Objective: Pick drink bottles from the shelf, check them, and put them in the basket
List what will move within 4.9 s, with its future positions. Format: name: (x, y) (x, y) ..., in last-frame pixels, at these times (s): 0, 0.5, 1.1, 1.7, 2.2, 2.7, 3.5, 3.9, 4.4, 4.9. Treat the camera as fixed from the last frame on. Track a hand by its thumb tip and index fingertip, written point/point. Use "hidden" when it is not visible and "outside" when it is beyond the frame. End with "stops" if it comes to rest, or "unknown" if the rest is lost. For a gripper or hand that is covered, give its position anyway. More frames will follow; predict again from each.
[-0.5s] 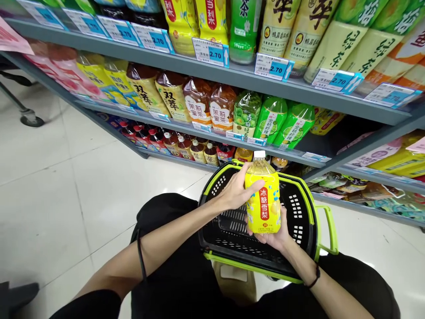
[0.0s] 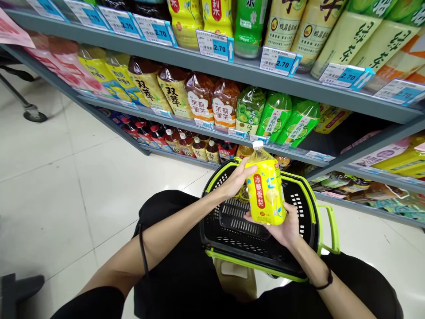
yellow pear drink bottle with white cap: (265, 186) (258, 182) (268, 182) (259, 179) (265, 181) (256, 185) (256, 190) stops
left hand: (256, 167)/(260, 160) (248, 157)/(262, 166) (264, 167)/(267, 162) (254, 162)/(262, 159) (256, 158)/(259, 154) (236, 152)/(249, 156) (244, 155)/(253, 162) (243, 154)/(253, 162) (245, 154)/(258, 159) (248, 157)/(258, 158)
right hand: (284, 201)/(261, 197) (263, 214)/(276, 187) (267, 205)/(276, 198) (283, 190)/(255, 192) (267, 210)/(286, 189) (287, 196)/(268, 187) (274, 198)/(256, 199) (276, 198)/(259, 200) (270, 219)/(275, 197) (261, 220)/(279, 197)

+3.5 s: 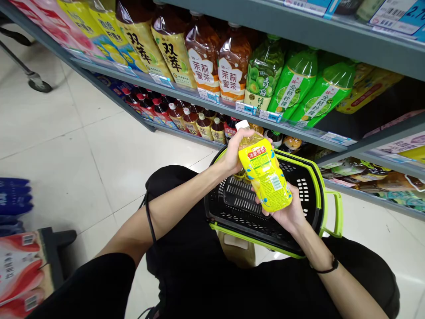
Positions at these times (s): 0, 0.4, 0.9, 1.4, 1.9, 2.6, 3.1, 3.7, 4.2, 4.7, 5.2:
yellow pear drink bottle with white cap: (264, 170) (263, 170) (265, 172) (265, 173) (273, 169) (269, 166) (262, 162) (286, 156) (275, 186) (266, 180) hidden
left hand: (253, 129)/(263, 139) (252, 128)/(263, 139) (255, 127)/(269, 134) (258, 132)/(269, 134) (264, 132)/(272, 133) (262, 132)/(267, 140) (252, 121)/(272, 135) (292, 138)/(287, 141) (295, 189)/(290, 181) (284, 182)/(278, 177) unknown
right hand: (282, 180)/(262, 180) (285, 180)/(265, 181) (277, 201)/(283, 180) (266, 201)/(288, 179) (295, 180)/(269, 182) (300, 176)/(270, 182) (280, 197)/(310, 163) (341, 162)/(327, 163) (346, 185)/(348, 185) (344, 190)/(343, 192) (330, 189)/(331, 192)

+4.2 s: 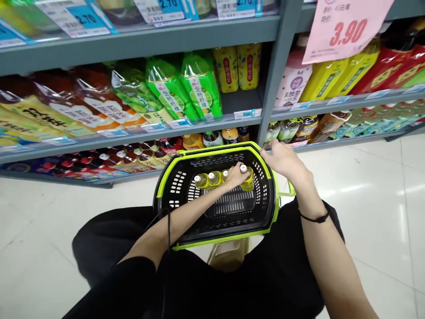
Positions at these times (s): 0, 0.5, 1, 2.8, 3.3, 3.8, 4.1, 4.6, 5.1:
yellow pear drink bottle with white cap: (246, 177) (240, 175) hidden (237, 176) stops
green kumquat lemon drink bottle: (201, 87) (201, 87) (201, 87) (244, 102) (199, 151) (183, 163) (185, 162) (188, 165) (199, 156)
right hand: (262, 150)/(269, 148) (264, 155)/(271, 156) (256, 160)/(264, 161) (241, 142)/(258, 114) (199, 176)/(210, 155) (179, 189)/(193, 167) (181, 189)/(195, 167) (199, 166)/(196, 174) (205, 158)/(186, 173)

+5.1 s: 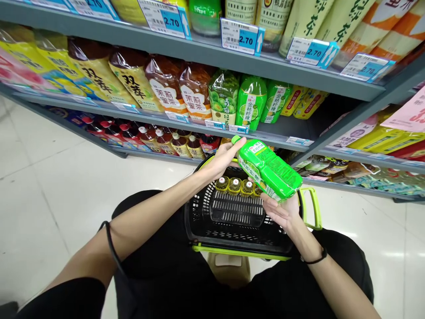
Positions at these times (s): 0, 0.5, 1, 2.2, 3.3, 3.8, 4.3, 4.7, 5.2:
green kumquat lemon drink bottle: (268, 169) (258, 172) (250, 173) (247, 174) (240, 195) (217, 204) (220, 203) (221, 202) (217, 200)
left hand: (247, 138)/(251, 148) (250, 146)/(257, 138) (247, 164)/(254, 135) (230, 131)/(247, 130) (229, 178)/(219, 189) (231, 203)/(227, 198) unknown
right hand: (281, 175)/(253, 181) (272, 196)/(266, 172) (251, 206)/(262, 170) unknown

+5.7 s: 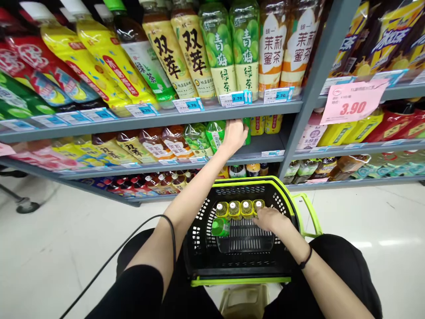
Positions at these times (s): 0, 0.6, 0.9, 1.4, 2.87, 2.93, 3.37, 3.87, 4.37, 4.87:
green kumquat lemon drink bottle: (244, 131) (246, 129) (248, 132) (255, 156) (210, 208) (220, 206) (212, 222) (203, 222) (217, 221) (211, 195)
left hand: (244, 125)/(242, 120) (253, 122)/(244, 115) (256, 140)/(248, 123) (266, 171)/(258, 149) (199, 191)/(215, 182) (202, 189)/(217, 181) (192, 199)/(215, 194) (192, 202)/(217, 193) (195, 197)/(217, 191) (190, 167)/(207, 162)
right hand: (253, 219)/(259, 213) (254, 215)/(261, 210) (255, 214)/(261, 210) (273, 189)/(277, 189) unknown

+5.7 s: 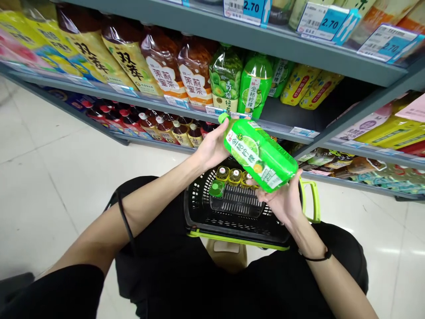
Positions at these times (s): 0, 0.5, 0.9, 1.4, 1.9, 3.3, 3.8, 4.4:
green kumquat lemon drink bottle: (259, 154) (256, 155) (245, 159) (241, 166) (246, 170) (256, 176) (237, 197) (234, 194)
left hand: (231, 119)/(244, 120) (232, 122)/(244, 120) (213, 107)/(243, 117) (226, 124)/(237, 129) (220, 113)/(248, 122) (257, 164)/(256, 158) (244, 194)/(238, 187) (237, 195)/(238, 190)
right hand: (299, 169)/(258, 166) (291, 165)/(253, 173) (256, 196)/(293, 153) (263, 195)/(260, 189) (252, 213)/(292, 171) (282, 165)/(282, 172) (280, 185)/(286, 183) (278, 186)/(283, 182)

